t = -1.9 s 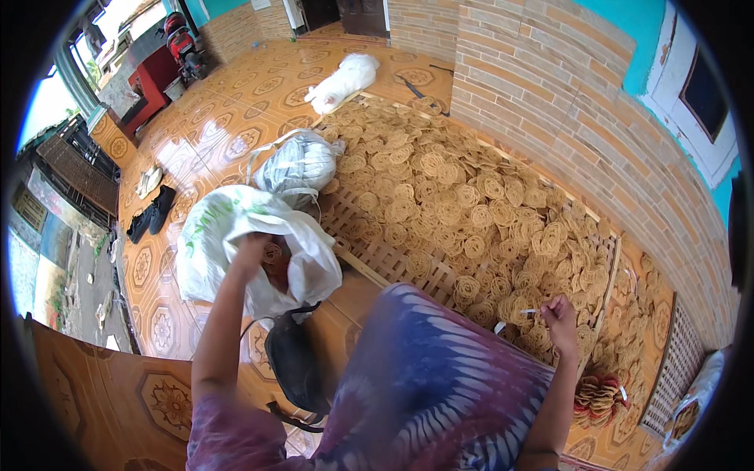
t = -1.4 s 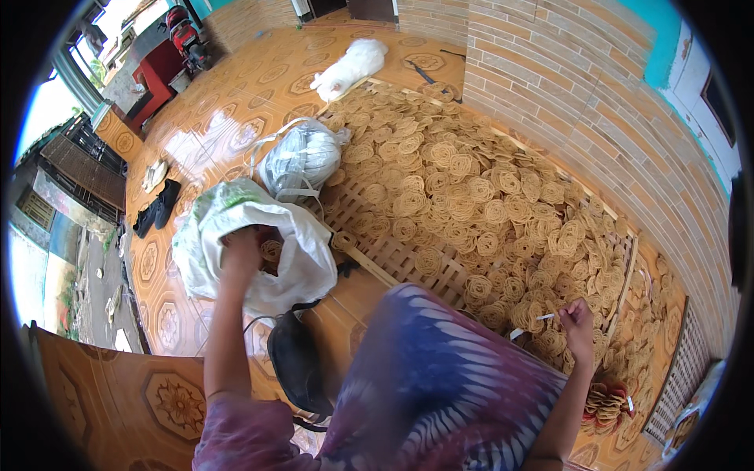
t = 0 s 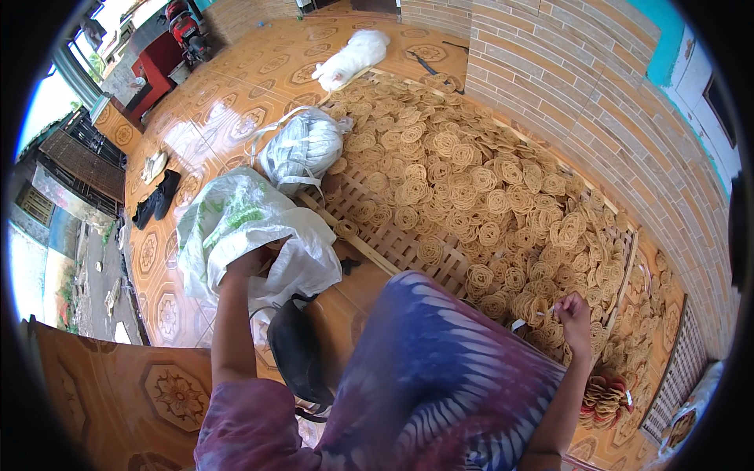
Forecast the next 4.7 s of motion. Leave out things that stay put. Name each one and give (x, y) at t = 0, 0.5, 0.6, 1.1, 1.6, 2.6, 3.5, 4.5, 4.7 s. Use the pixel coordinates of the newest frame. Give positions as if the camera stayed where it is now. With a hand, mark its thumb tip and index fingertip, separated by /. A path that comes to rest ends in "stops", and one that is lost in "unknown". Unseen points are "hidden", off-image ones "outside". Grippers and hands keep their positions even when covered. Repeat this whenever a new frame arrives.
small bunch of red crackers: hidden hidden hidden (328, 266) (496, 255) stops
left hand: (260, 242)/(249, 230) (272, 236)/(262, 226) (282, 233)/(272, 224) (336, 281)/(331, 260) (318, 260)/(315, 260) (229, 231)/(223, 223) (232, 241)/(224, 234) (233, 238)/(226, 230) (299, 276)/(294, 267)

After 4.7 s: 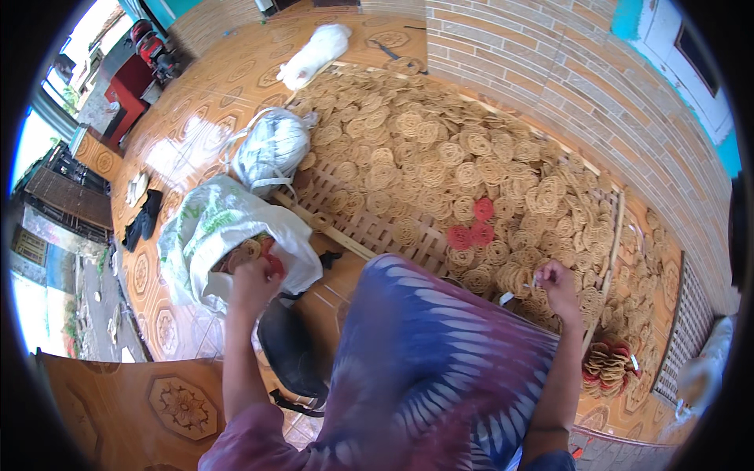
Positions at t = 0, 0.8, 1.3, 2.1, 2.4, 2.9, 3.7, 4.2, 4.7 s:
white string of threaded crackers: (521, 285) (520, 281) (521, 282) (522, 283) (522, 284) (518, 283) (508, 268) (514, 266) (507, 270)
red spiral cracker: (272, 265) (526, 215) (526, 215) (526, 215) (526, 215) (526, 215) (526, 215) (535, 234) (521, 240)
large handful of red crackers: hidden hidden hidden hidden (257, 254) (328, 278) (470, 219) stops
left hand: (279, 272)/(273, 265) (258, 271)/(259, 272) (268, 283)/(254, 251) (266, 261)/(270, 245) (256, 265)/(245, 248) (332, 299)/(335, 274) (518, 242)/(519, 245) (524, 245)/(523, 244) (524, 251)/(524, 250)
right hand: (539, 279)/(546, 278) (538, 278)/(545, 275) (541, 277)/(548, 277) (540, 276)/(547, 277) (543, 280)/(550, 277) (535, 280)/(542, 276) (535, 228)/(539, 225) (543, 241)/(543, 239) (532, 250)/(531, 244)

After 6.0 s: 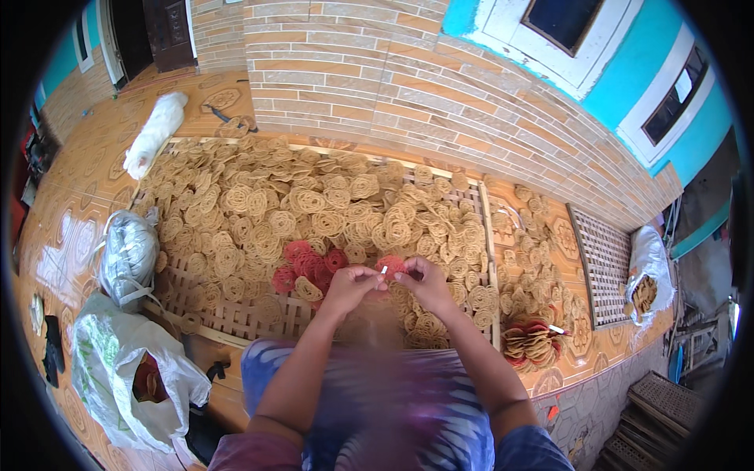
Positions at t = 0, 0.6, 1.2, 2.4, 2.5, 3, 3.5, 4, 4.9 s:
white string of threaded crackers: (379, 304) (388, 313) stops
red spiral cracker: (390, 267) (396, 280) (403, 302) hidden hidden hidden hidden hidden hidden
left hand: (380, 277)/(382, 278) (395, 284)/(397, 285) (405, 292)/(410, 295) (390, 287)/(374, 282) (391, 287)/(373, 282) (393, 288)/(373, 285) (395, 288)/(373, 284) (390, 288)/(371, 283) (397, 306)/(392, 301)
right hand: (395, 276)/(399, 271) (404, 288)/(406, 280) (409, 283)/(420, 277) (400, 289)/(396, 274) (402, 291)/(395, 276) (404, 290)/(396, 274) (406, 289)/(397, 275) (403, 290)/(396, 276) (408, 292)/(412, 290)

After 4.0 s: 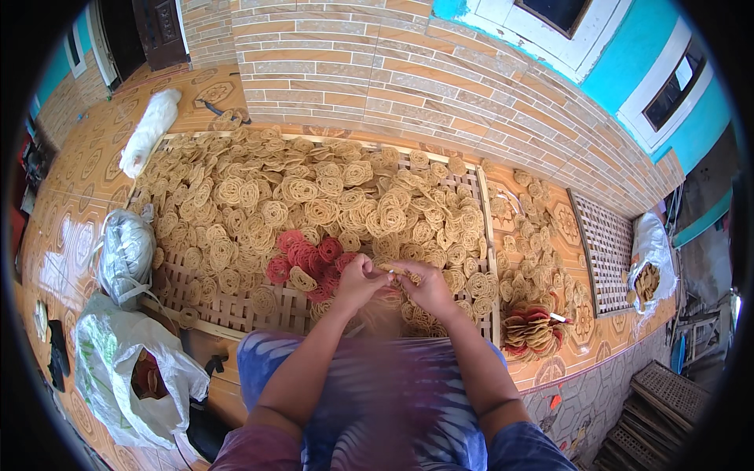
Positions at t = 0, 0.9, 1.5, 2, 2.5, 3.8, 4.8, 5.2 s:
white string of threaded crackers: (384, 300) (386, 303) (374, 270) (364, 272) (368, 291) (376, 308) stops
tan spiral cracker: hidden hidden hidden hidden hidden hidden (409, 263) (398, 252)
left hand: (386, 276)/(367, 271) (393, 294)/(388, 290) (366, 251)/(363, 254) (358, 250)/(352, 252) (370, 254)/(364, 258) (389, 265)/(389, 265) stops
right hand: (400, 278)/(392, 263) (404, 280)/(408, 278) (391, 268)/(396, 260) (372, 292)/(380, 284) (368, 311)/(370, 301) (405, 266)/(404, 258) (407, 267)/(411, 256) (408, 253)/(410, 251)

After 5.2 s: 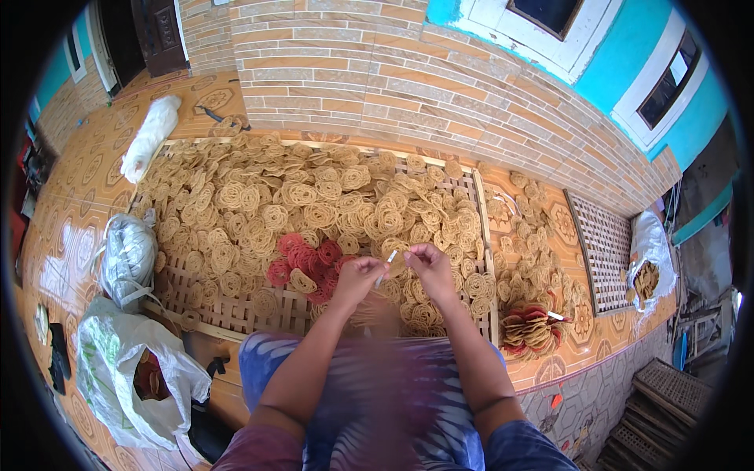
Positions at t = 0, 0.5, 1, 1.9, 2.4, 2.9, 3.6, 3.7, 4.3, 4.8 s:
tan spiral cracker: hidden hidden hidden (401, 260) (392, 252) (386, 272) hidden hidden hidden hidden
tan spiral cracker: hidden hidden hidden hidden hidden hidden (373, 242) (370, 243) (379, 257) hidden
left hand: (386, 265)/(387, 269) (387, 266)/(389, 268) (389, 261)/(390, 255) (378, 259)/(382, 257) (386, 267)/(387, 269) (385, 254)/(382, 248) (371, 254)/(372, 254) (369, 254)/(371, 254) (375, 258)/(379, 259) (374, 253)/(376, 250)
right hand: (405, 255)/(408, 253) (400, 261)/(401, 259) (399, 259)/(406, 250) (406, 269)/(404, 264) (399, 263)/(396, 257) (396, 259)/(397, 249) (382, 247)/(387, 240) (380, 247)/(385, 243) (391, 258)/(392, 252) (388, 258)/(393, 243)

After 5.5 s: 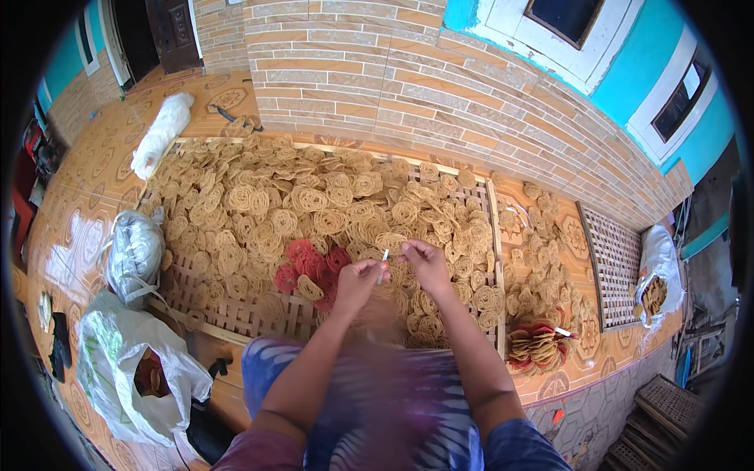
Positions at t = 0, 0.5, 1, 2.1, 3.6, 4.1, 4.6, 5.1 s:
white string of threaded crackers: (376, 306) (376, 308) (376, 308) (370, 306) (372, 307) (372, 308) (386, 313) (392, 339)
tan spiral cracker: (391, 245) (385, 253) (379, 259) hidden hidden hidden hidden hidden
left hand: (385, 264)/(386, 266) (384, 263)/(384, 265) (383, 265)/(384, 266) (372, 267)/(373, 267) (376, 265)/(376, 265) (377, 268)/(377, 266) (388, 308)/(387, 305) (396, 338)/(397, 335)
right hand: (402, 247)/(400, 246) (398, 256)/(398, 252) (392, 261)/(391, 255) (385, 259)/(389, 255) (387, 258)/(391, 252) (386, 262)/(387, 254) (383, 274)/(386, 263) (358, 268)/(353, 252)

